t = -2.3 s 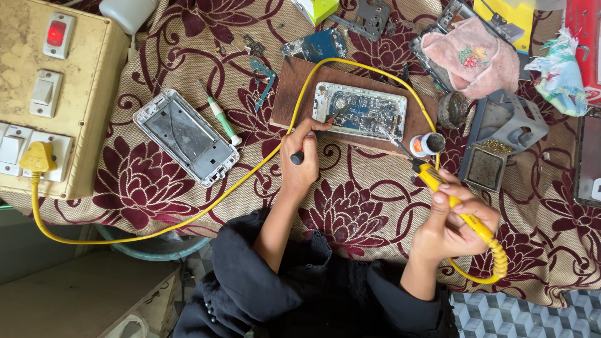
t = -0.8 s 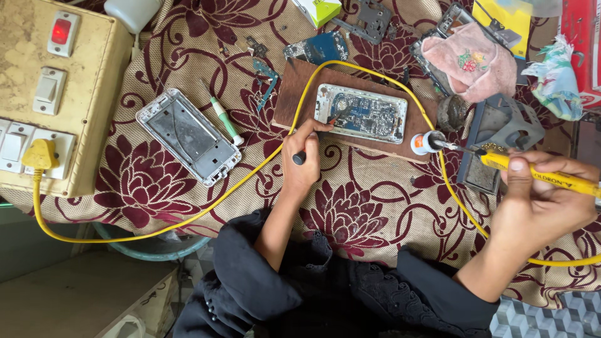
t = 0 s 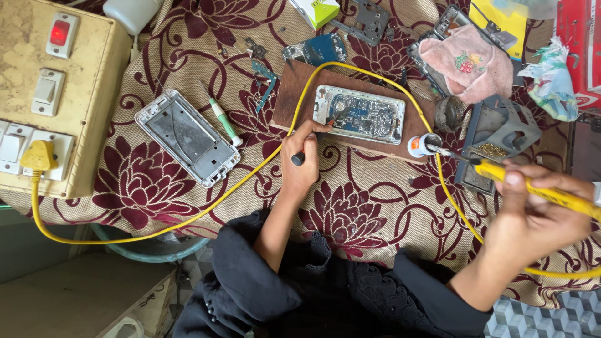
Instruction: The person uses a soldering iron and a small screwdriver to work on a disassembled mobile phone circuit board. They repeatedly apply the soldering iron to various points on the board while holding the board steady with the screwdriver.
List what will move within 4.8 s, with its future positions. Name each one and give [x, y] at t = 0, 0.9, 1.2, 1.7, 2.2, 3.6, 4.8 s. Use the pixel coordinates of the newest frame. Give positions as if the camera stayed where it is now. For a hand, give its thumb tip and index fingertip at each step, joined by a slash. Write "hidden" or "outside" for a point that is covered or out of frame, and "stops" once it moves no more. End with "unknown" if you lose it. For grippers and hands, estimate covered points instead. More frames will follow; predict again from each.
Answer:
yellow soldering iron: [521, 184] [457, 196] [447, 193] [443, 192] [445, 193] [447, 194] [450, 194]
right hand: [515, 175]/[537, 186] [459, 195]/[479, 209] [442, 187]/[463, 198] [437, 186]/[458, 199] [442, 189]/[463, 201] [444, 191]/[462, 203] [448, 189]/[468, 203]

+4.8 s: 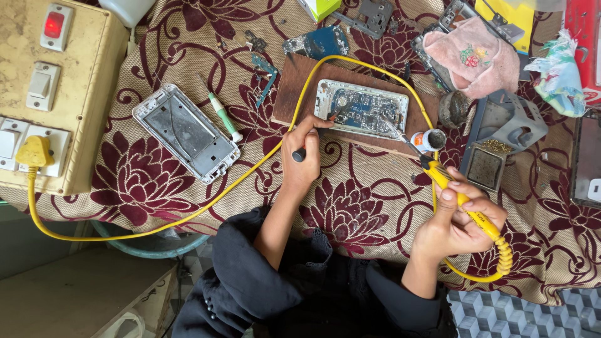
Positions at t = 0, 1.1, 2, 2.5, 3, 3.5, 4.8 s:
yellow soldering iron: [454, 192] [445, 187] [445, 187] [446, 186] [446, 187] [461, 193] [519, 272]
small black-capped screwdriver: [318, 131] [318, 132] [318, 131] [318, 131] [318, 132] [319, 132] [285, 25]
left hand: [309, 131]/[328, 127] [310, 132]/[328, 128] [310, 131]/[328, 127] [310, 131]/[329, 127] [310, 132]/[329, 128] [311, 132]/[329, 128] outside/[279, 1]
right hand: [451, 186]/[471, 200] [443, 183]/[464, 196] [444, 183]/[464, 196] [444, 181]/[464, 195] [444, 182]/[464, 195] [464, 191]/[484, 207] [542, 308]/[545, 321]

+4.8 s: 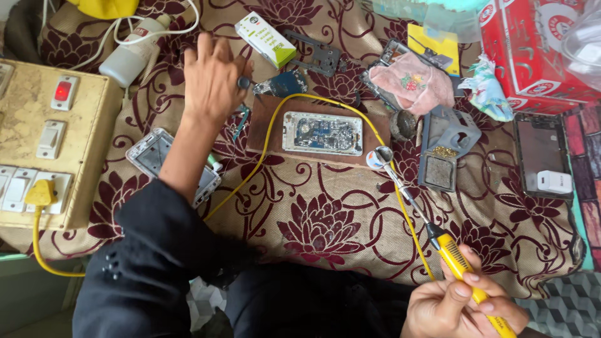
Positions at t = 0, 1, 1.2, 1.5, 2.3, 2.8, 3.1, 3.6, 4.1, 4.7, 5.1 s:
yellow soldering iron: [453, 255] [449, 246] [416, 230] [405, 220] [410, 218] [407, 217] [407, 216] [407, 215] [409, 209] stops
small black-capped screwdriver: [242, 83] [252, 82] [255, 78] [251, 72] [252, 68] [246, 67] [234, 93] [254, 111] [291, 135] [298, 138] [296, 135]
circuit board with plain blue panel: [281, 85] [281, 85] [281, 85] [279, 86] [275, 85] [259, 88] [255, 121] stops
left hand: [250, 64]/[236, 66] [266, 89]/[248, 81] [265, 90]/[249, 84] [262, 88]/[247, 84] [267, 93]/[248, 85] [262, 96]/[243, 96] [252, 119]/[228, 118] [268, 117]/[255, 117] [293, 138]/[283, 131] [302, 149]/[291, 132] [299, 153]/[296, 134]
right hand: [472, 281]/[483, 296] [466, 265]/[479, 281] [427, 245]/[444, 259] [411, 229]/[427, 243] [417, 226]/[434, 239] [414, 228]/[431, 239] [414, 224]/[431, 237] [412, 223]/[429, 235] [415, 217]/[430, 227] stops

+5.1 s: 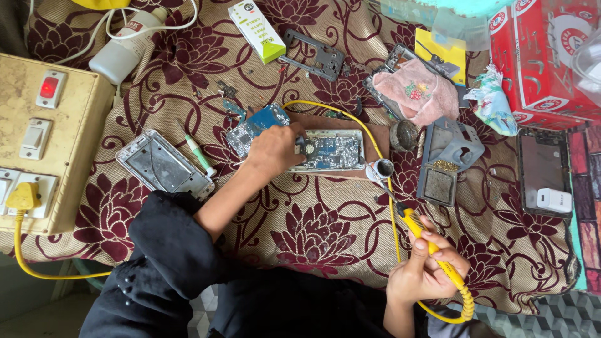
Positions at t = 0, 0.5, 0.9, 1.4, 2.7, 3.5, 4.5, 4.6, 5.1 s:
yellow soldering iron: [417, 228] [416, 230] [402, 229] [366, 208] [373, 218] [404, 229] [397, 226] [399, 226] [419, 233]
small black-capped screwdriver: [300, 141] [296, 137] [303, 115] [421, 203] [238, 135] hidden [286, 148] [282, 144] [262, 159]
blue circuit board with exposed chips: [331, 150] [332, 158] [367, 134] [509, 199] [437, 249] [437, 249] [437, 249] [437, 249] hidden
circuit board with plain blue panel: [257, 128] [257, 128] [257, 128] [257, 128] [258, 127] [323, 150] stops
left hand: [302, 159]/[299, 139] [308, 149]/[311, 142] [330, 127]/[337, 120] [478, 215]/[480, 198] [258, 158]/[236, 103] [310, 185]/[309, 122] [307, 155]/[301, 119] [308, 144]/[302, 129] [246, 149]/[272, 158]
right hand: [422, 236]/[439, 249] [423, 237]/[438, 251] [408, 235]/[424, 245] [369, 226]/[381, 232] [374, 222]/[390, 234] [407, 237]/[422, 252] [401, 234]/[419, 246] [406, 234]/[428, 246] [428, 246]/[453, 261]

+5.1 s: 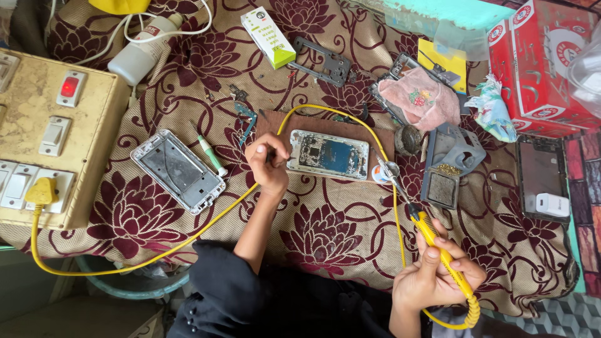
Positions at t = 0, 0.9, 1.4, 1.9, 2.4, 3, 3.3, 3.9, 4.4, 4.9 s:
yellow soldering iron: [426, 230] [437, 241] [446, 248] [452, 245] [455, 246] [450, 231] [442, 201] [441, 178] [436, 181] [434, 196]
small black-capped screwdriver: [274, 157] [294, 144] [307, 136] [315, 144] [337, 155] [305, 185] [296, 188] [304, 192] stops
left hand: [260, 147]/[284, 156] [280, 133]/[302, 143] [301, 117]/[315, 138] [308, 126]/[319, 147] [343, 148]/[344, 165] [294, 181]/[314, 189] [282, 189]/[308, 192] [294, 194]/[315, 193] stops
right hand: [435, 242]/[459, 256] [443, 253]/[466, 270] [460, 262]/[476, 284] [465, 257]/[488, 280] [471, 258]/[492, 281] [464, 238]/[484, 256] [450, 199]/[479, 209] [440, 171]/[468, 172] [430, 179]/[460, 179] [431, 194]/[457, 203]

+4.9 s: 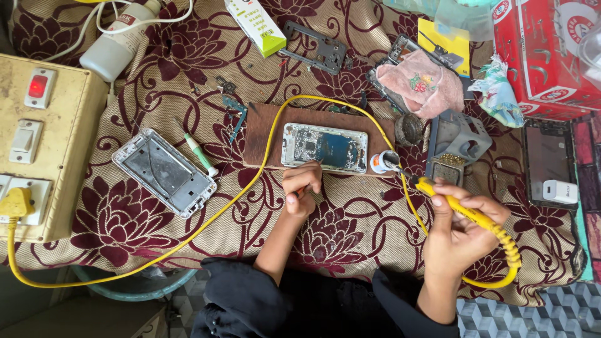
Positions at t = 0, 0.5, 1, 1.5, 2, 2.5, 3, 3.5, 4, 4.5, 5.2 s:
yellow soldering iron: [441, 195] [452, 166] [489, 225] [417, 225] [414, 227] [412, 227] [411, 227] stops
right hand: [439, 193]/[467, 202] [452, 158]/[488, 154] [497, 227]/[540, 246] [427, 233]/[454, 246] [423, 231]/[449, 247] [424, 232]/[448, 248] [421, 234]/[446, 249] [419, 233]/[444, 248] stops

